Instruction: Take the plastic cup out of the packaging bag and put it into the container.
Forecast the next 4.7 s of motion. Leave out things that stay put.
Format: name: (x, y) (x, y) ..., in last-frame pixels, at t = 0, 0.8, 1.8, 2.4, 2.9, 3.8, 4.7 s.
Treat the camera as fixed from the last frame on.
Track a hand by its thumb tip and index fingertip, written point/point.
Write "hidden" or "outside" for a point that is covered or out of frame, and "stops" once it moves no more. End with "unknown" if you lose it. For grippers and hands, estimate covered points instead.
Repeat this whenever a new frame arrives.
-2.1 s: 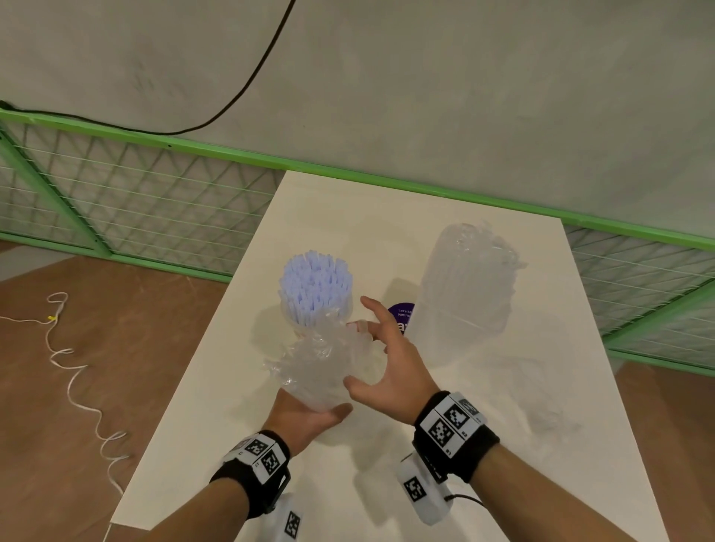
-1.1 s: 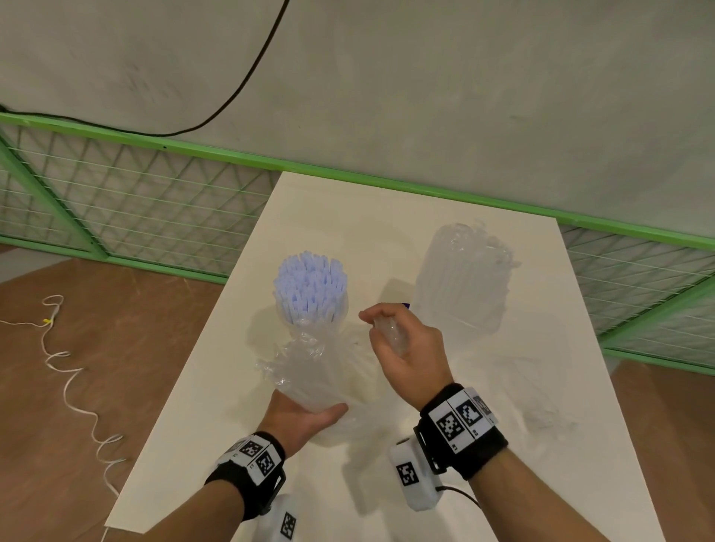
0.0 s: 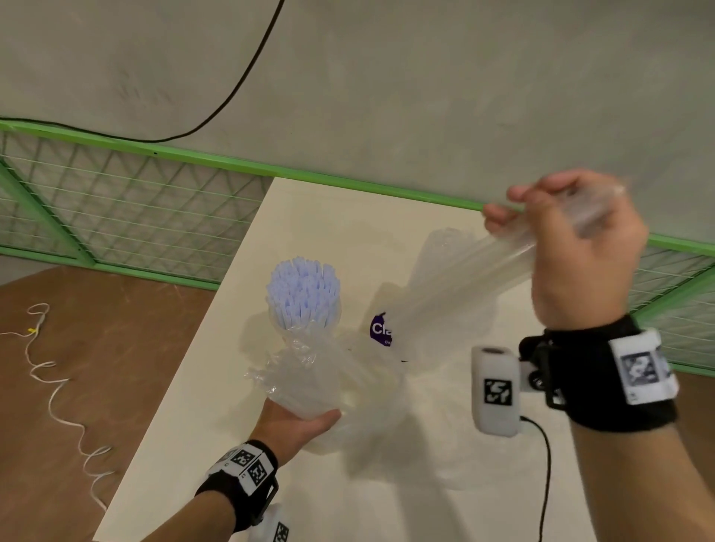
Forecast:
clear plastic packaging bag: (349, 400) (348, 399) (348, 401) (347, 402) (347, 400) (334, 383) (330, 397)
bunch of clear straws: (497, 263) (509, 240) (475, 277) hidden hidden hidden hidden
left hand: (340, 416)/(327, 394) (339, 418)/(323, 396) (338, 419)/(322, 397) (338, 417)/(321, 396) (337, 417)/(321, 394) (341, 415)/(330, 370) (348, 414)/(331, 373)
right hand: (524, 198)/(538, 190) (537, 162)/(545, 150) (461, 268)/(465, 238) (424, 299)/(422, 245) (442, 261)/(433, 242) (323, 398)/(331, 319) (334, 365)/(328, 343)

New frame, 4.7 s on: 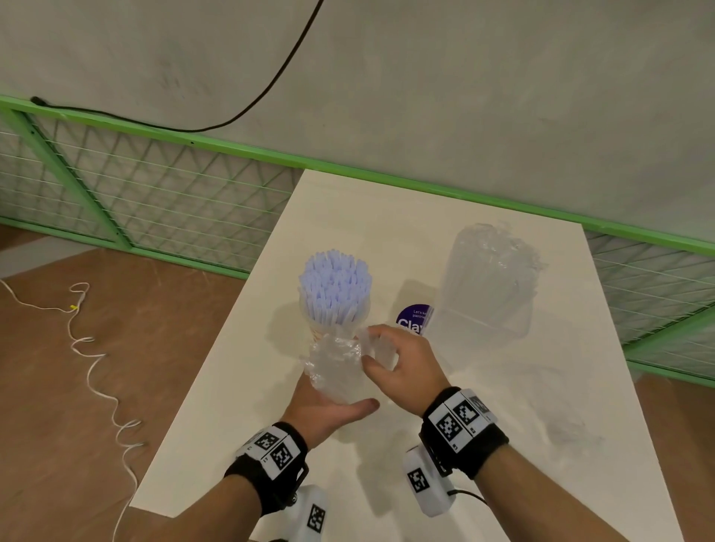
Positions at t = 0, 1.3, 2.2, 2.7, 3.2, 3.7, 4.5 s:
clear plastic packaging bag: (357, 389) (382, 386) (401, 386) (395, 386) (395, 386) (397, 385) (386, 403)
bunch of clear straws: (382, 350) (411, 335) (571, 255) (517, 271) hidden hidden hidden
left hand: (375, 407)/(359, 365) (384, 393)/(366, 352) (386, 392)/(369, 358) (383, 391)/(366, 362) (381, 390)/(365, 362) (382, 392)/(365, 365) (388, 384)/(373, 347)
right hand: (363, 358)/(357, 336) (388, 330)/(389, 328) (628, 183)/(663, 174) (505, 241)/(519, 222) (467, 291)/(464, 246) (456, 271)/(453, 244) (389, 368)/(366, 337)

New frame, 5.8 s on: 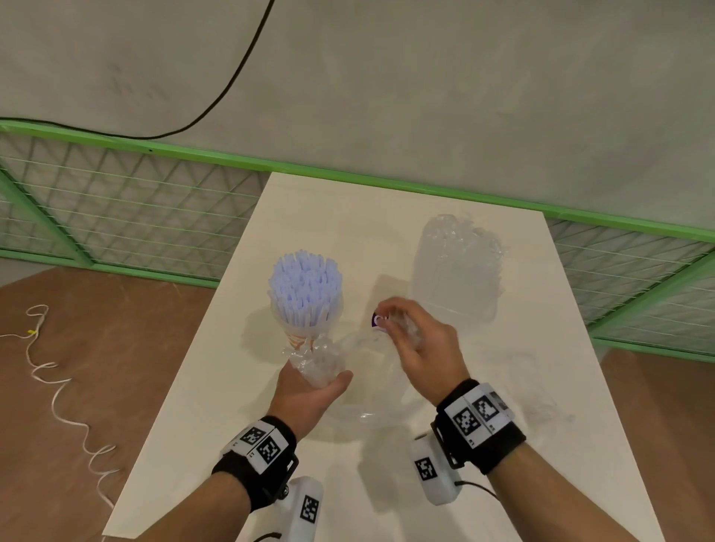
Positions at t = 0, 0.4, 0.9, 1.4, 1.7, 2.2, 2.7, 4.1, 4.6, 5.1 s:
clear plastic packaging bag: (366, 391) (375, 387) (376, 384) (376, 382) (375, 384) (367, 405) (362, 397) (377, 387) (367, 396) (358, 405)
bunch of clear straws: (402, 330) (542, 224) (487, 261) hidden hidden hidden hidden hidden hidden hidden
bunch of clear straws: hidden hidden hidden hidden hidden (348, 349) (366, 346) hidden hidden hidden
bunch of clear straws: (316, 362) (316, 356) (314, 355) (314, 356) (316, 357) (322, 356) (313, 365) (322, 358) (339, 346) (358, 333)
left hand: (349, 374)/(337, 357) (350, 371)/(339, 355) (348, 371)/(341, 355) (347, 368)/(341, 355) (350, 369)/(340, 355) (363, 372)/(349, 347) (349, 374)/(348, 351) (351, 363)/(344, 362) unknown
right hand: (388, 321)/(382, 310) (594, 141)/(603, 116) (485, 224)/(480, 209) (453, 306)/(448, 247) (446, 285)/(441, 251) (341, 373)/(325, 320) (333, 358)/(346, 347) (432, 279)/(421, 251) (318, 368)/(311, 317) (328, 319)/(337, 333)

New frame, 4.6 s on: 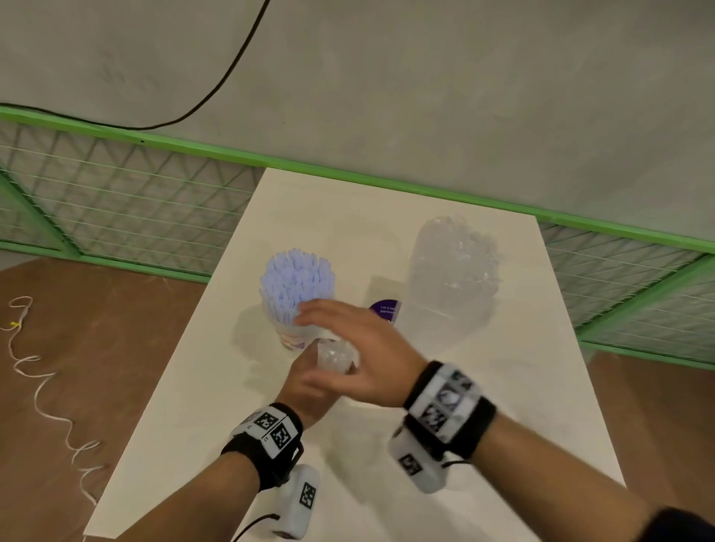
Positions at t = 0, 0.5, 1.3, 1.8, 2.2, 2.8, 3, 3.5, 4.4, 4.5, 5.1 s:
clear plastic packaging bag: (357, 397) (348, 406) (367, 412) (374, 416) (394, 410) stops
bunch of clear straws: (329, 347) (349, 334) (421, 361) (433, 350) (564, 243) (571, 244) (564, 250) (515, 261) (466, 288) hidden hidden
right hand: (308, 369)/(302, 317) (320, 319)/(328, 334) (427, 315)/(427, 319) (422, 314)/(432, 316) (645, 163)/(658, 176) (668, 170)/(675, 184) (668, 179)/(678, 194) (567, 173)/(570, 181) (482, 292)/(484, 268) (482, 299)/(480, 276) (465, 300)/(469, 263)

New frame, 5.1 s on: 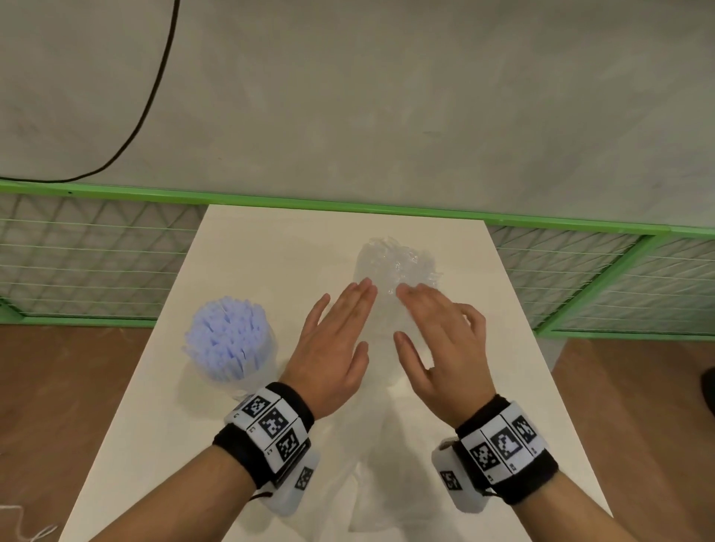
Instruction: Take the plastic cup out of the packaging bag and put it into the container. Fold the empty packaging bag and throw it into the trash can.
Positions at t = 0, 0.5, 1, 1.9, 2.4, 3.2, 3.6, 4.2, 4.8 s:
left hand: (362, 341)/(373, 288) (355, 305)/(347, 269) (371, 315)/(360, 271) (352, 279)/(361, 262) (375, 272)/(368, 232) (364, 282)/(361, 254) (293, 410)/(301, 397) (279, 433)/(256, 452) (215, 405)/(220, 415)
right hand: (401, 331)/(399, 292) (391, 327)/(382, 299) (392, 306)/(393, 301) (378, 290)/(376, 268) (389, 326)/(395, 278) (373, 276)/(378, 250) (425, 377)/(420, 372) (350, 427)/(354, 417) (499, 371)/(499, 373)

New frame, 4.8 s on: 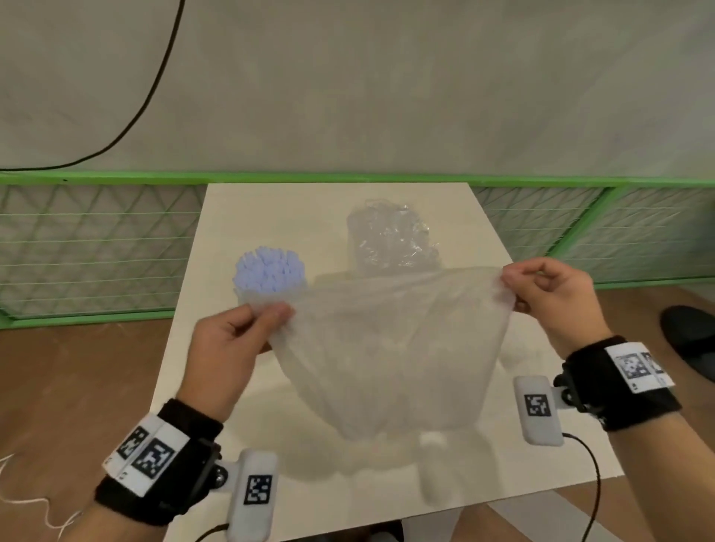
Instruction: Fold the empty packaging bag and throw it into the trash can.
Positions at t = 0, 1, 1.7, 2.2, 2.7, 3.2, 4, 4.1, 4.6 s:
clear plastic packaging bag: (393, 349) (475, 258) (444, 247) (432, 248) (425, 304) (423, 281) (411, 286) (418, 292) (412, 257)
left hand: (287, 312)/(293, 318) (477, 336)/(458, 292) (348, 273)/(352, 238) (342, 331)/(336, 212) (357, 317)/(344, 252) (354, 336)/(359, 236) (408, 295)/(406, 220) (403, 300)/(395, 215) (389, 277)/(395, 241)
right hand: (504, 276)/(505, 276) (578, 218)/(552, 224) (556, 263)/(537, 216) (553, 261)/(596, 224) (525, 279)/(523, 237) (517, 281)/(519, 210) (506, 242)/(522, 174) (486, 246)/(483, 197) (529, 158)/(491, 157)

